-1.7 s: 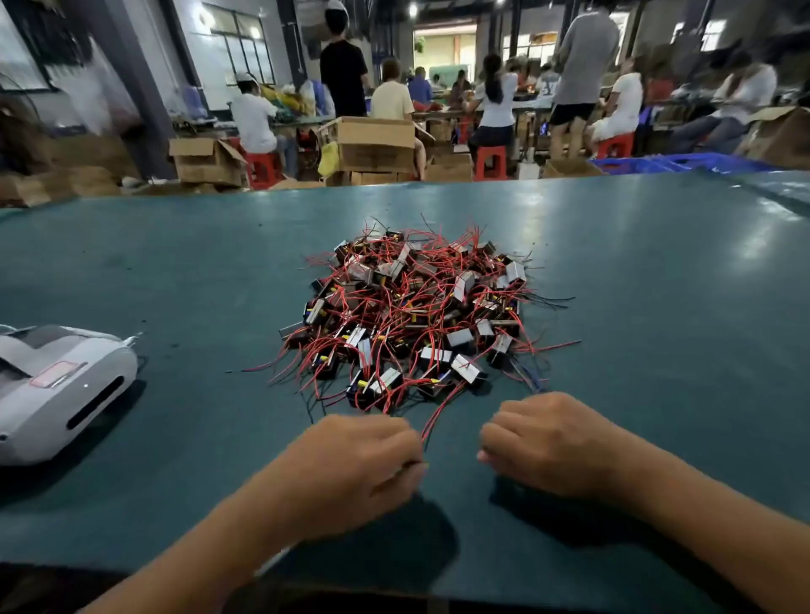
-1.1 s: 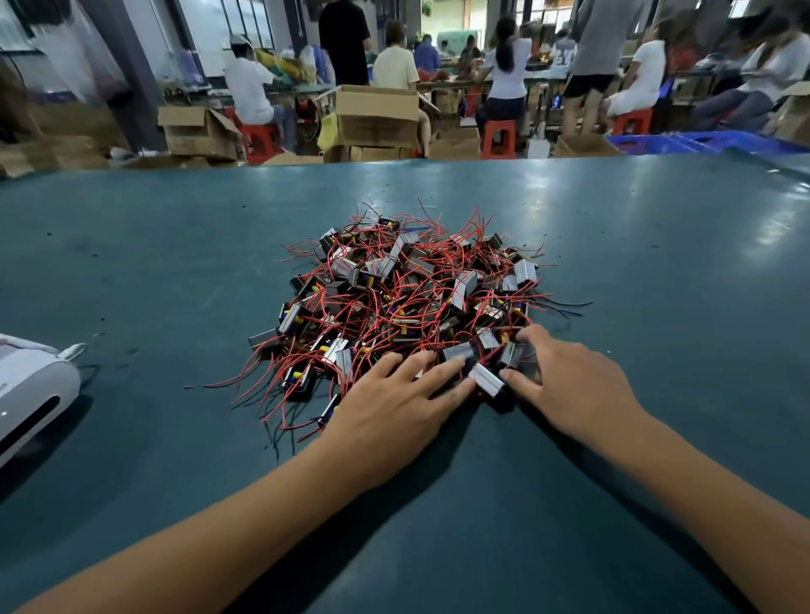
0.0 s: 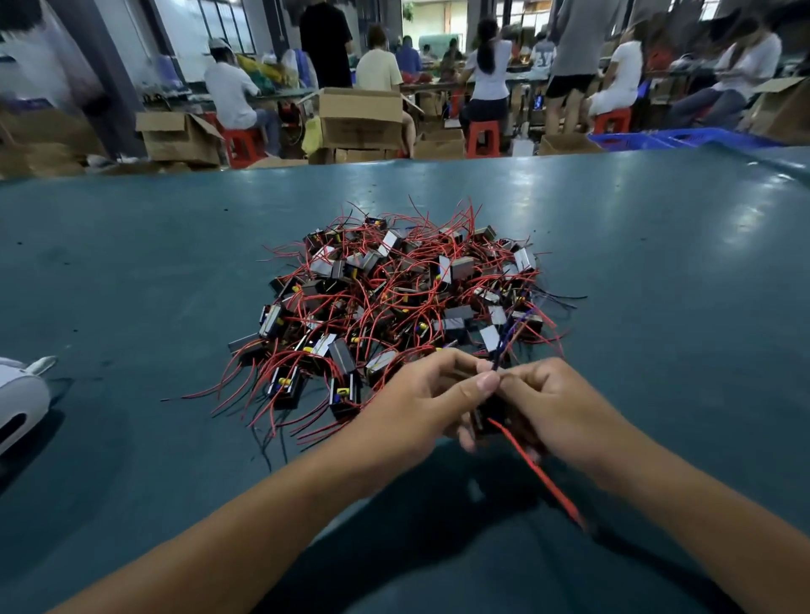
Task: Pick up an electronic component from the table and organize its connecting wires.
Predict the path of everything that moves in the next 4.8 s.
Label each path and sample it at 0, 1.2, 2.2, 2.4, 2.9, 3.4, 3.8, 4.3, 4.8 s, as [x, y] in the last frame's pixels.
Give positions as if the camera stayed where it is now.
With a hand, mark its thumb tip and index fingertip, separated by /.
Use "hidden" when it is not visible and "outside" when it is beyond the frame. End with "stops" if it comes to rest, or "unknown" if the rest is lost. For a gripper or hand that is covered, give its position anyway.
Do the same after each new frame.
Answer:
black component with red, black and blue wires: [490, 410] [471, 393] [446, 383] [431, 372] [426, 384] [443, 394] [430, 414] [443, 429] [444, 443]
left hand: [495, 380]/[498, 382] [463, 393]/[473, 364] [445, 381]/[459, 370] [435, 371]/[450, 357] [440, 382]/[440, 371] [407, 414]/[467, 399] [411, 405]/[446, 357] [349, 302]/[361, 281] [470, 440]/[468, 420]
right hand: [480, 367]/[482, 419] [478, 390]/[477, 389] [482, 390]/[478, 394] [499, 368]/[489, 385] [516, 370]/[492, 382] [522, 361]/[506, 382] [516, 376]/[505, 401] [514, 397]/[513, 425] [496, 400]/[498, 425]

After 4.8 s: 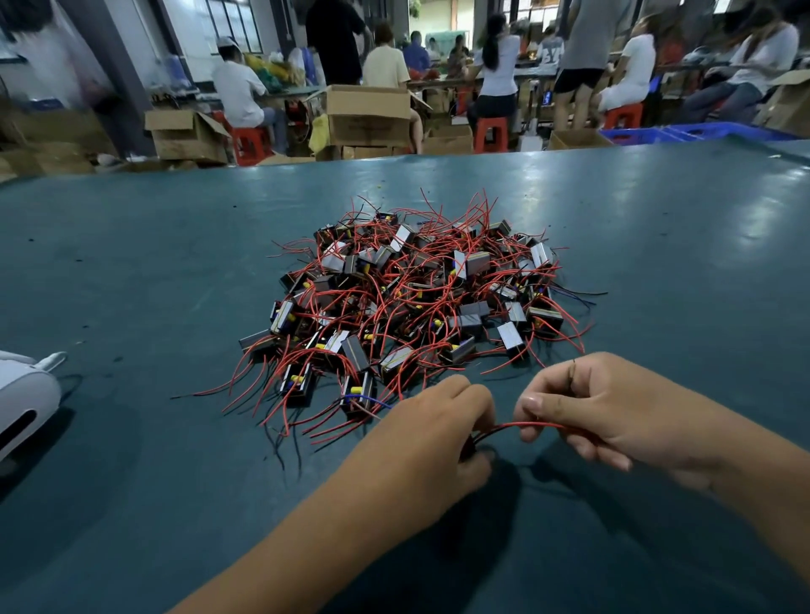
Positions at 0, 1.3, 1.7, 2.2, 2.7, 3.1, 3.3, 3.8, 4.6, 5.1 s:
black component with red, black and blue wires: [467, 446] [431, 407] [427, 406] [423, 409] [398, 429] [383, 439] stops
black and yellow component with red and black wires: [542, 254] hidden [569, 249] [590, 206] [579, 325] [558, 346] [542, 354] [513, 361] [534, 372] [545, 361]
left hand: [493, 442]/[490, 421] [467, 426]/[441, 420] [465, 422]/[439, 416] [464, 420]/[440, 416] [426, 398]/[404, 397] [446, 374]/[412, 381] [482, 379]/[464, 377] [484, 371]/[484, 369] [445, 334]/[451, 347] [437, 329]/[440, 341]
right hand: [520, 400]/[522, 426] [529, 252]/[571, 258] [561, 241]/[568, 246] [584, 194]/[581, 198] [592, 311]/[559, 302] [570, 337]/[536, 323] [556, 345]/[525, 324] [527, 362]/[512, 321] [551, 383]/[532, 350] [561, 385]/[556, 337]

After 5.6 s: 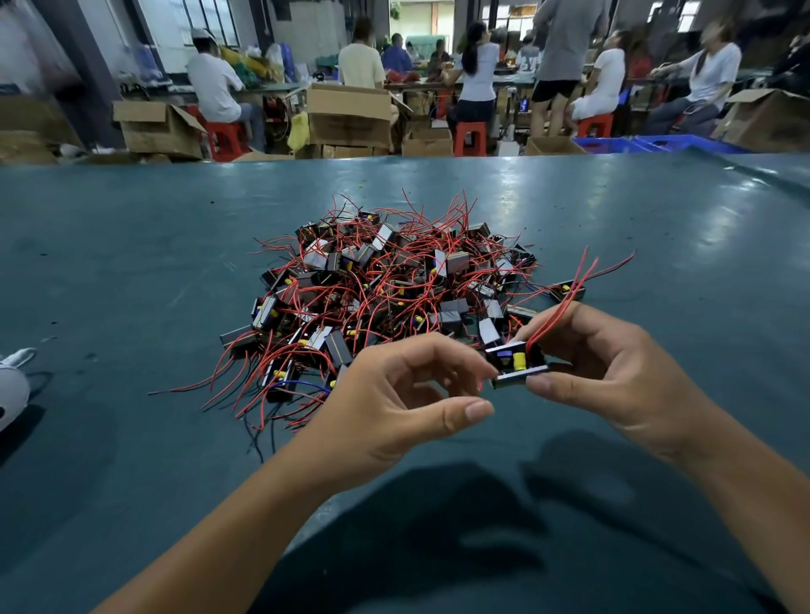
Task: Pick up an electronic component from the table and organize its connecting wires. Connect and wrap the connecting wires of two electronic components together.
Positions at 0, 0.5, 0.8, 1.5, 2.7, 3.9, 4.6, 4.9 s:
black and yellow component with red and black wires: [516, 362] [523, 439] [522, 439] [514, 445] [513, 434] [496, 426] [496, 430] [494, 434]
left hand: [482, 411]/[487, 378] [502, 454]/[510, 440] [492, 447]/[515, 433] [400, 378]/[408, 374] [382, 389]/[398, 405] [456, 370]/[459, 379] [465, 377]/[465, 388] [470, 386]/[470, 395]
right hand: [529, 384]/[520, 338] [538, 434]/[541, 407] [544, 437]/[525, 406] [502, 430]/[501, 421] [528, 382]/[520, 367] [478, 384]/[464, 383] [479, 370]/[475, 381] [480, 369]/[482, 392]

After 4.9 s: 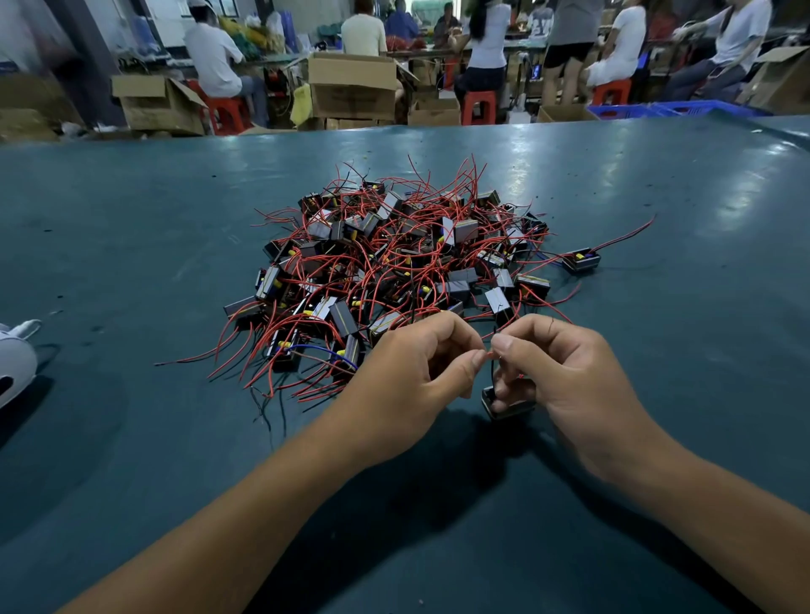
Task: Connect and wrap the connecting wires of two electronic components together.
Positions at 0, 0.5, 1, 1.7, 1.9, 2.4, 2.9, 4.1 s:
left hand: [481, 354]/[481, 364] [477, 356]/[477, 365] [456, 330]/[460, 341] [468, 337]/[476, 343] [466, 339]/[471, 346] [470, 337]/[472, 346] [468, 338]/[470, 345] [461, 332]/[463, 339]
right hand: [492, 336]/[494, 360] [498, 350]/[502, 367] [491, 341]/[479, 349] [489, 338]/[462, 330] [486, 344]/[466, 330] [488, 342]/[466, 343] [487, 340]/[480, 342] [475, 329]/[462, 326]

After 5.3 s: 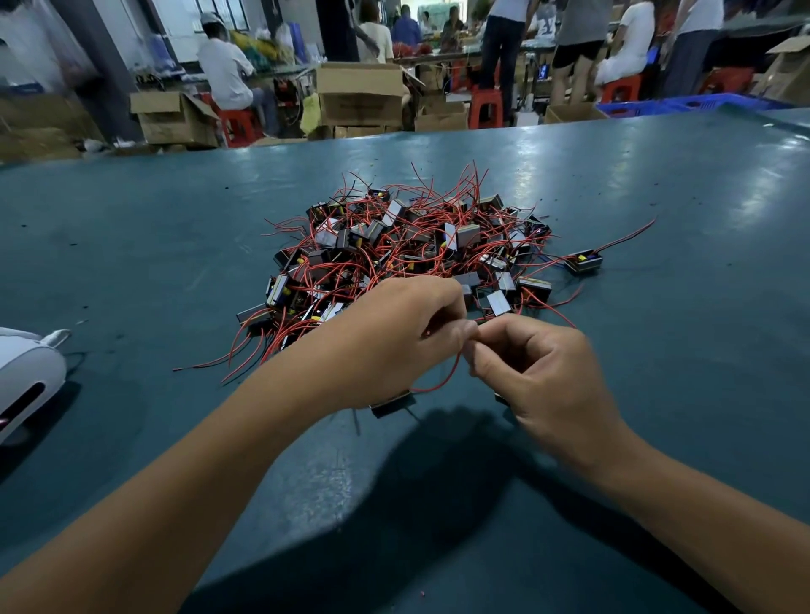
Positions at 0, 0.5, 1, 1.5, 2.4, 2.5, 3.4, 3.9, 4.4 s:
left hand: [471, 325]/[453, 338] [451, 330]/[456, 334] [445, 356]/[453, 338] [453, 361]/[448, 357] [441, 341]/[446, 330] [442, 341]/[452, 326] [451, 347]/[448, 344] [451, 348]/[445, 352] [453, 350]/[443, 357]
right hand: [464, 342]/[464, 362] [467, 347]/[465, 354] [463, 357]/[458, 360] [464, 361]/[461, 360] [469, 358]/[469, 363] [469, 357]/[469, 363] [463, 359]/[459, 366] [461, 361]/[460, 368] [456, 375]/[450, 374]

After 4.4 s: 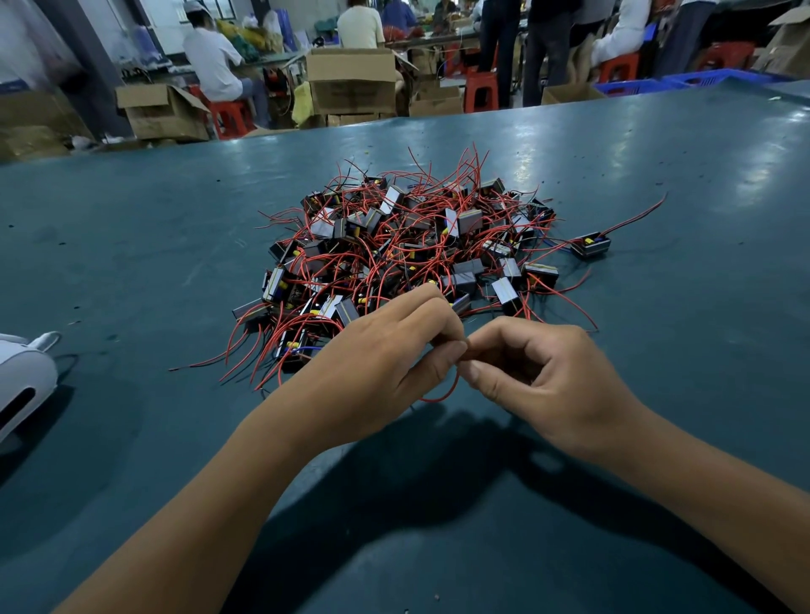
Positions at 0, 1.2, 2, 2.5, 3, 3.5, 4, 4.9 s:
black component with red, black and blue wires: hidden hidden [407, 393] [400, 399] [401, 400] [409, 396] [399, 397] [385, 388]
left hand: [459, 339]/[448, 347] [465, 339]/[451, 352] [453, 336]/[454, 353] [465, 351]/[467, 343] [464, 354]/[460, 351] [463, 350]/[453, 371] [464, 357]/[455, 362] [430, 286]/[416, 322]
right hand: [463, 366]/[457, 365] [465, 366]/[460, 369] [475, 353]/[478, 363] [480, 362]/[474, 362] [478, 368]/[477, 371] [472, 361]/[480, 370] [474, 354]/[477, 362] [541, 268]/[533, 264]

